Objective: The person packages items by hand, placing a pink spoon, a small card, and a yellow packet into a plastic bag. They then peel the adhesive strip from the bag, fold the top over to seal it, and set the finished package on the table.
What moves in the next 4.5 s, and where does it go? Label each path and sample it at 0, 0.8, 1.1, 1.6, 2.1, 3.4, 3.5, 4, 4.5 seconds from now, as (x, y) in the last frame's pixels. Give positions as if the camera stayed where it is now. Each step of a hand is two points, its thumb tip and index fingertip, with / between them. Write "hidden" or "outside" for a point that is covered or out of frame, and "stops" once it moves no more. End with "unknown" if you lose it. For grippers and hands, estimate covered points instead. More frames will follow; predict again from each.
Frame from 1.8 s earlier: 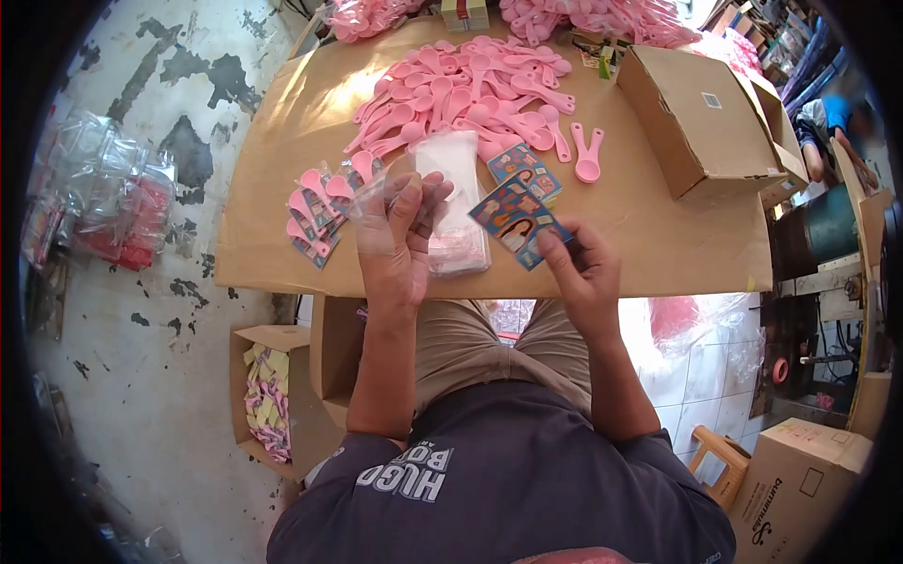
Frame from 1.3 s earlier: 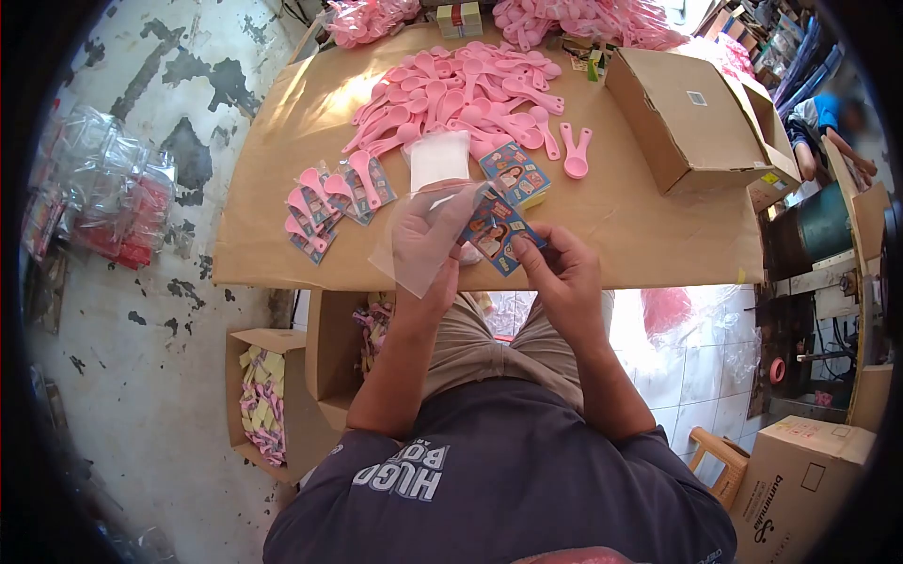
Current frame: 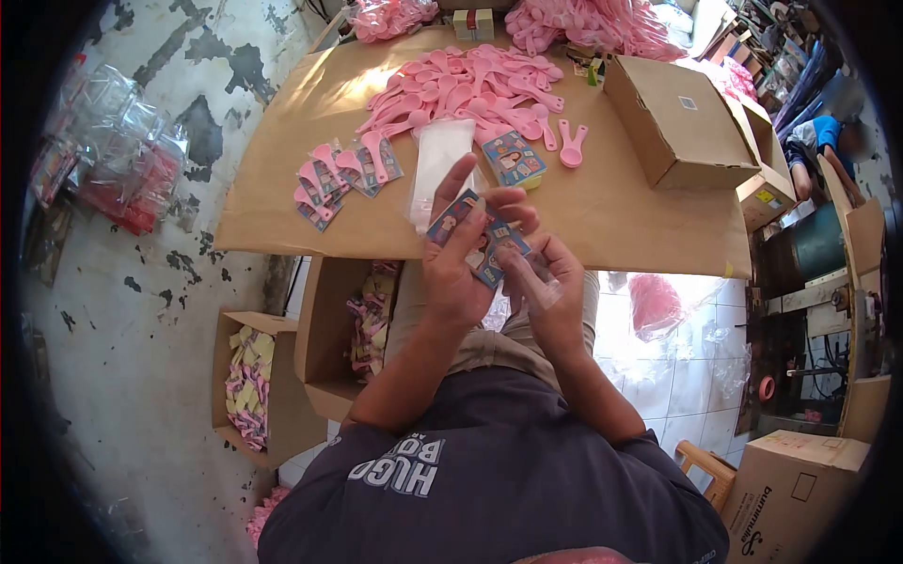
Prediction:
clear plastic bag: (487, 247) (383, 239) (351, 262) (343, 202) (427, 218) (478, 259) (484, 261) (490, 281) (484, 233)
blue illustrated card: (477, 238) (362, 228) (337, 256) (333, 199) (415, 210) (473, 240) (479, 243) (488, 260) (484, 236)
pink plastic spoon: (574, 147) (574, 147) (577, 163) (518, 220) (443, 228) (468, 226) (475, 231) (486, 251) hidden
left hand: (473, 207)/(465, 152) (336, 192)/(353, 177) (313, 228)/(327, 210) (297, 184)/(318, 157) (384, 184)/(416, 161) (457, 188)/(508, 187) (467, 195)/(517, 196) (450, 205)/(489, 201) (479, 219)/(480, 187)
right hand: (507, 249)/(514, 254) (589, 137)/(581, 125) (598, 166)/(602, 162) (542, 237)/(541, 229) (491, 253)/(491, 239) (519, 249)/(496, 204) (511, 250)/(486, 216) (491, 255)/(473, 231) (502, 229)/(523, 196)

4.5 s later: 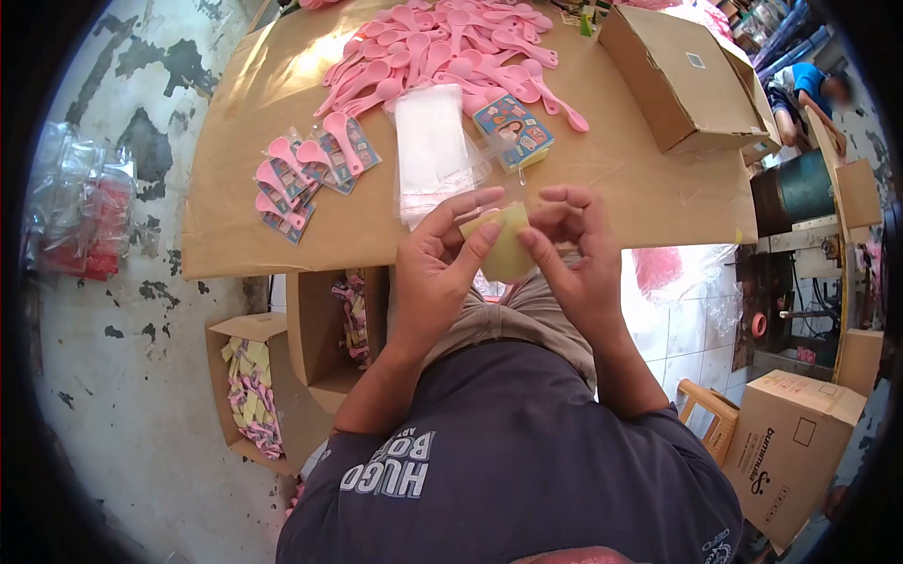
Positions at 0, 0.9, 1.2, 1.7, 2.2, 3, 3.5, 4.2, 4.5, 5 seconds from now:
clear plastic bag: (504, 240) (517, 267) (491, 257) (503, 247) (515, 272) (360, 185) (294, 154) stops
blue illustrated card: (504, 243) (516, 274) (491, 260) (503, 249) (514, 275) (360, 185) (296, 157) stops
pink plastic spoon: hidden hidden (485, 229) hidden hidden (358, 187) (295, 150) stops
clear plastic bag: hidden hidden hidden hidden hidden hidden (431, 157) (431, 157) (373, 155) (421, 159)
blue illustrated card: (512, 130) (512, 130) (512, 130) (512, 130) (512, 130) (512, 130) (512, 130) (539, 118) (548, 114) (552, 116)
left hand: (499, 226)/(491, 181) (519, 259)/(512, 188) (481, 235)/(482, 213) (488, 227)/(493, 204) (481, 249)/(482, 238) (359, 200)/(351, 171) (363, 156)/(367, 143) (386, 141)/(381, 137) (337, 140)/(354, 142) (407, 131)/(396, 149)
right hand: (525, 232)/(545, 189) (561, 174)/(569, 163) (645, 170)/(648, 171) (537, 221)/(526, 212) (558, 239)/(545, 243) (536, 211)/(542, 205) (565, 159)/(573, 152) (534, 129)/(550, 126) (547, 121)/(549, 116) (554, 126)/(554, 119)

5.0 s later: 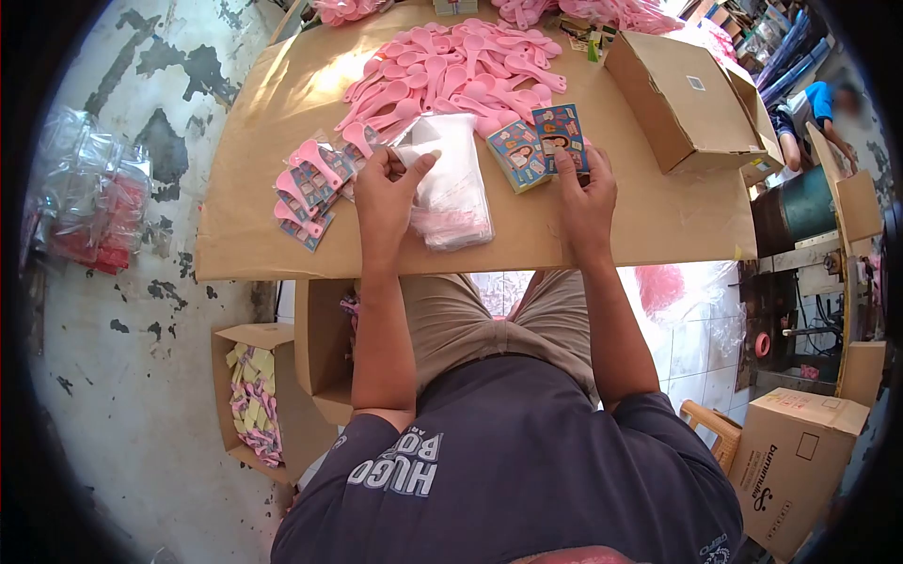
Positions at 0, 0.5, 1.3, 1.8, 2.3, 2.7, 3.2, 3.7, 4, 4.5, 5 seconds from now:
clear plastic bag: (437, 176) (439, 172) (374, 184) (412, 172) (428, 182) (411, 177) (431, 185) (469, 195) (471, 194) (456, 224) (436, 217)
blue illustrated card: (560, 138) (559, 140) (522, 160) (490, 193) (488, 218) (495, 210) (488, 218) (476, 197) (467, 193) (445, 219) (422, 209)
left hand: (425, 148)/(414, 166) (431, 164)/(432, 169) (370, 168)/(370, 156) (423, 169)/(427, 147) (443, 176)/(443, 161) (425, 174)/(425, 155) (457, 187)/(456, 166) (467, 190)/(467, 174) (490, 204)/(487, 172) (437, 181)/(436, 130) (404, 174)/(421, 147)
right hand: (562, 147)/(562, 141) (560, 149)/(561, 139) (533, 177)/(540, 165) (501, 206)/(499, 208) (500, 228)/(498, 229) (509, 220)/(506, 222) (498, 228)/(497, 228) (506, 218)/(507, 225) (504, 212)/(499, 207) (478, 235)/(489, 241) (500, 253)/(502, 230)

